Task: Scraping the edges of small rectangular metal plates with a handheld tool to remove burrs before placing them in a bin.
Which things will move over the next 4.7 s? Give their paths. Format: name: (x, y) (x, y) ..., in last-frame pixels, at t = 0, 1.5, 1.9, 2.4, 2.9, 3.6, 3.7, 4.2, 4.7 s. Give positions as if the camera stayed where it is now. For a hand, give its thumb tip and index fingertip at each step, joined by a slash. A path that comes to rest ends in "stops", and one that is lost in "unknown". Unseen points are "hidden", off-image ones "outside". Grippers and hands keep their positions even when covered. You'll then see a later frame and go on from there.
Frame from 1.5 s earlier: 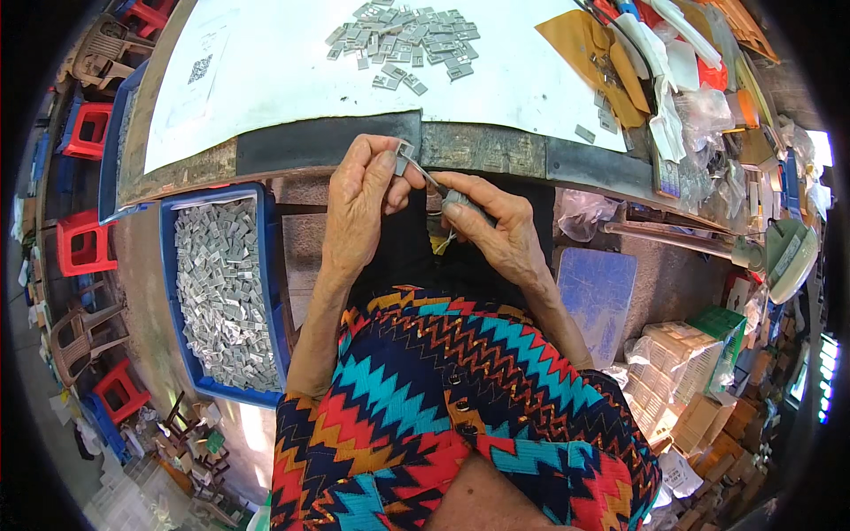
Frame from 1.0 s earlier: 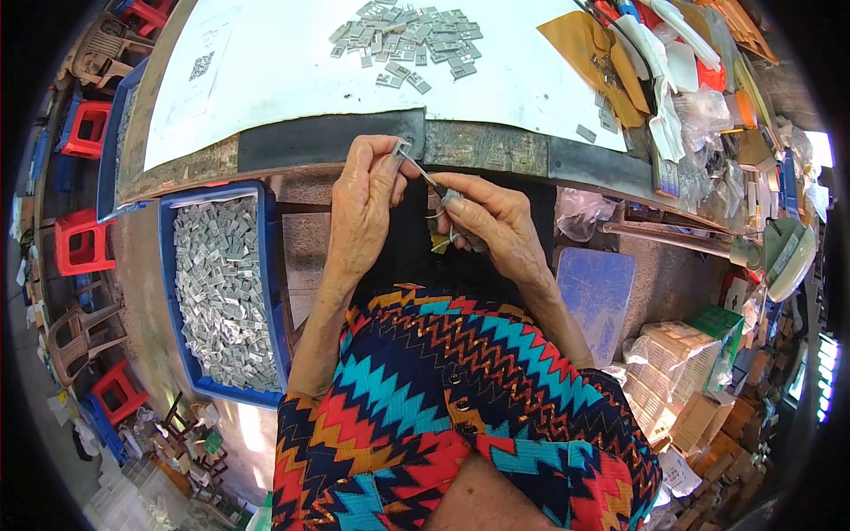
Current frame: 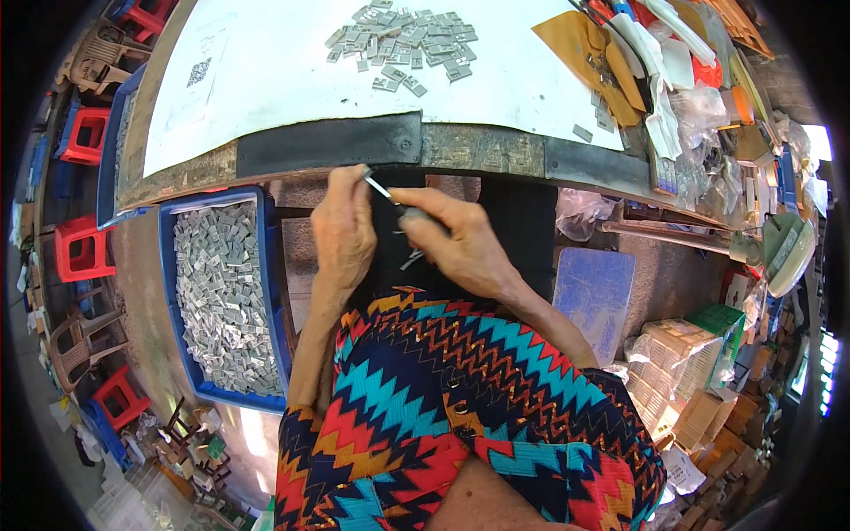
scraping tool with wrapped handle: (402, 210) (439, 224) (435, 226) (443, 208) (478, 178) (462, 185) (462, 186) (456, 188) (440, 189)
small rectangular metal plate: (385, 84) hidden (385, 87) (379, 65) (409, 108) (419, 137) (419, 138) (413, 142) (411, 154)
left hand: (362, 188)/(363, 173) (382, 86)/(381, 80) (374, 86)/(381, 82) (384, 84)/(393, 59) (405, 121)/(410, 101) (414, 139)/(426, 139) (415, 142)/(425, 138) (412, 149)/(418, 141) (404, 167)/(408, 148)
right hand: (411, 223)/(397, 199) (440, 235)/(427, 214) (436, 237)/(424, 215) (446, 222)/(432, 200) (480, 192)/(465, 162) (463, 202)/(451, 170) (461, 204)/(451, 170) (456, 209)/(444, 178) (443, 218)/(442, 173)

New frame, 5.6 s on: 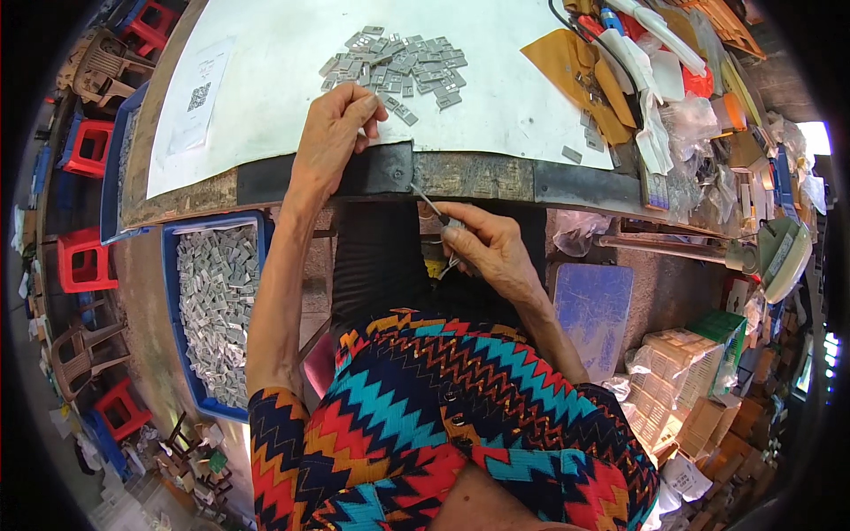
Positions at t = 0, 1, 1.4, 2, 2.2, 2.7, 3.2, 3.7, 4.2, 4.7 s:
scraping tool with wrapped handle: (445, 220) (443, 179) (439, 192) (444, 198) (444, 200) (460, 204) (428, 204) (475, 186) (473, 209) (473, 205)
small rectangular metal plate: (388, 101) (392, 121) (397, 149) (402, 152) (404, 151) hidden hidden hidden hidden hidden
left hand: (372, 99)/(382, 110) (395, 127)/(386, 124) (397, 154)/(398, 152) (402, 162)/(399, 155) (405, 163)/(399, 153) (421, 168)/(428, 153) (368, 168)/(367, 150) (193, 277)/(192, 268) (413, 110)/(395, 105) (398, 122)/(397, 110)
right hand: (447, 233)/(433, 213) (440, 193)/(433, 163) (435, 212)/(428, 181) (439, 215)/(434, 182) (441, 215)/(436, 173) (460, 217)/(454, 174) (437, 221)/(424, 179) (472, 198)/(461, 171) (470, 222)/(464, 194) (471, 220)/(460, 192)

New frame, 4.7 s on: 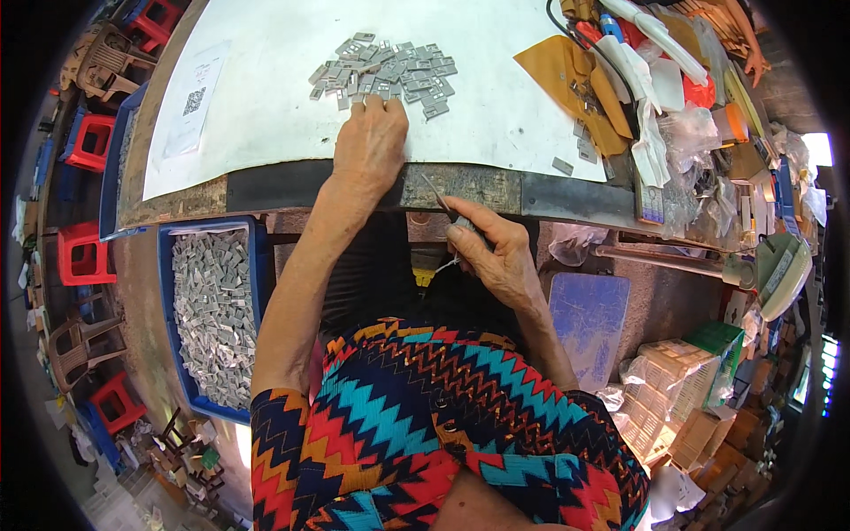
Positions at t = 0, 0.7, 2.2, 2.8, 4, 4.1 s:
scraping tool with wrapped handle: (456, 218) (444, 204) (435, 219) (464, 214) (452, 231) (452, 231)
small rectangular metal plate: hidden (402, 153) (408, 166) (405, 114) hidden hidden
left hand: (385, 130)/(385, 118) (399, 156)/(404, 153) (399, 177)/(409, 157) (412, 115)/(419, 114) (406, 136)/(401, 116) (406, 137)/(399, 117)
right hand: (453, 233)/(444, 204) (447, 226)/(436, 185) (440, 232)/(422, 194) (471, 213)/(449, 185) (456, 238)/(438, 220) (455, 239)/(438, 221)

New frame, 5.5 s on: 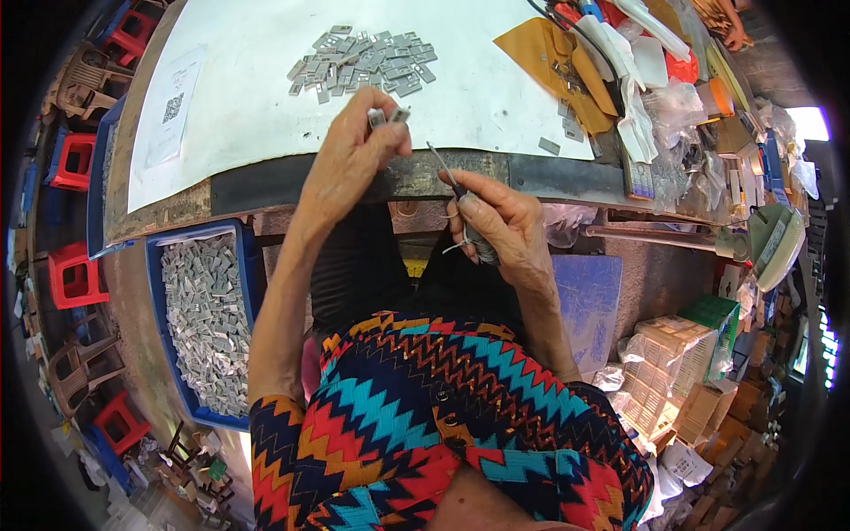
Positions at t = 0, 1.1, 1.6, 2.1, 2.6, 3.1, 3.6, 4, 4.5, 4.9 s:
scraping tool with wrapped handle: (461, 194) (442, 208) (442, 209) (421, 197) (418, 212) (405, 224) (428, 220) (438, 232) (434, 234) (457, 186)
small rectangular metal plate: (376, 118) (372, 171) (377, 172) hidden hidden hidden hidden hidden hidden hidden
small rectangular metal plate: (398, 117) (400, 163) (400, 162) (398, 162) hidden hidden hidden hidden hidden hidden
left hand: (404, 128)/(397, 122) (403, 170)/(396, 174) (401, 174)/(393, 170) (394, 180)/(388, 172) (383, 186)/(377, 179) (179, 286)/(174, 269) (327, 119)/(335, 98) (394, 97)/(400, 80) (382, 104)/(388, 91) (396, 140)/(399, 135)
right hand: (463, 203)/(445, 176) (440, 221)/(427, 184) (440, 222)/(428, 186) (434, 224)/(422, 184) (416, 228)/(411, 193) (405, 238)/(390, 207) (426, 236)/(419, 207) (434, 245)/(427, 216) (432, 247)/(426, 216) (456, 207)/(449, 169)

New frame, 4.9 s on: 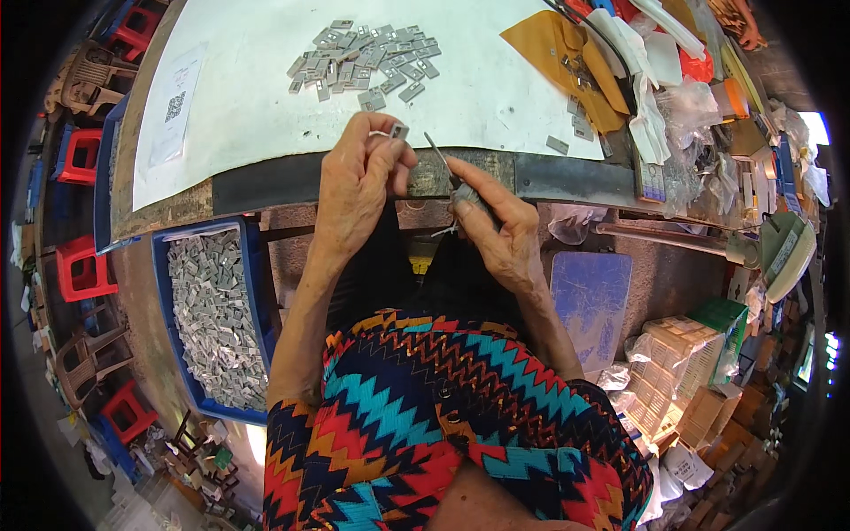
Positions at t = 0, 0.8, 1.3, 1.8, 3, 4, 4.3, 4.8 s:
scraping tool with wrapped handle: (460, 187) (444, 205) (434, 212) (427, 203) (444, 224) (450, 213) (452, 200) (444, 195)
small rectangular metal plate: (398, 133) (400, 153) (403, 152) (374, 143) (368, 119) hidden hidden (365, 162)
small rectangular metal plate: (372, 100) (372, 100) (372, 100) (372, 100) (372, 133) (385, 129) (387, 111) (400, 147)
left hand: (396, 140)/(399, 134) (397, 166)/(399, 159) (398, 174)/(399, 158) (372, 154)/(381, 136) (355, 126)/(372, 115) (377, 127)/(381, 111) (382, 123)/(375, 111) (399, 152)/(402, 136)
right hand: (458, 209)/(452, 170) (448, 223)/(436, 183) (439, 226)/(429, 184) (431, 216)/(417, 187) (444, 235)/(431, 209) (450, 225)/(439, 199) (450, 213)/(441, 184) (444, 212)/(435, 179)

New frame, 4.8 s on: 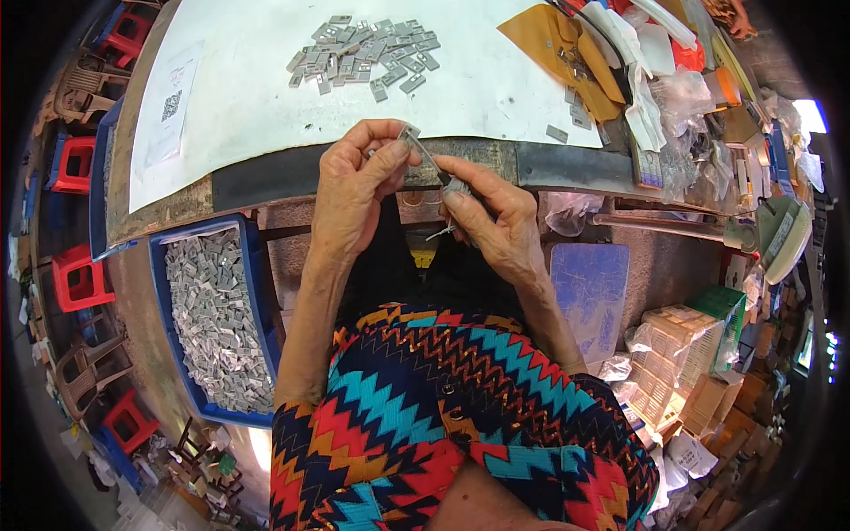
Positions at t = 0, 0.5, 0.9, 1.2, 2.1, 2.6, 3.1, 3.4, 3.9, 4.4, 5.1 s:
scraping tool with wrapped handle: (450, 183) (449, 191) (449, 195) (431, 194) (413, 221) (433, 211) (440, 217) (443, 219) (459, 197) (444, 170) (444, 174)
small rectangular metal plate: hidden hidden hidden hidden hidden hidden hidden hidden (375, 87) (399, 123) (405, 123)
left hand: (405, 141)/(406, 126) (404, 150)/(402, 148) (401, 155)/(397, 150) (395, 161)/(392, 154) (201, 267)/(196, 249) (249, 180)/(247, 169) (378, 88)/(366, 80) (367, 99)/(366, 83) (372, 96)/(370, 89) (398, 128)/(403, 124) (401, 139)/(400, 124)
right hand: (450, 200)/(440, 167) (450, 209)/(439, 173) (447, 212)/(439, 174) (442, 214)/(433, 175) (419, 238)/(402, 205) (434, 228)/(428, 197) (441, 235)/(434, 201) (443, 236)/(435, 203) (458, 215)/(450, 182) (448, 184)/(433, 146) (446, 192)/(439, 151)

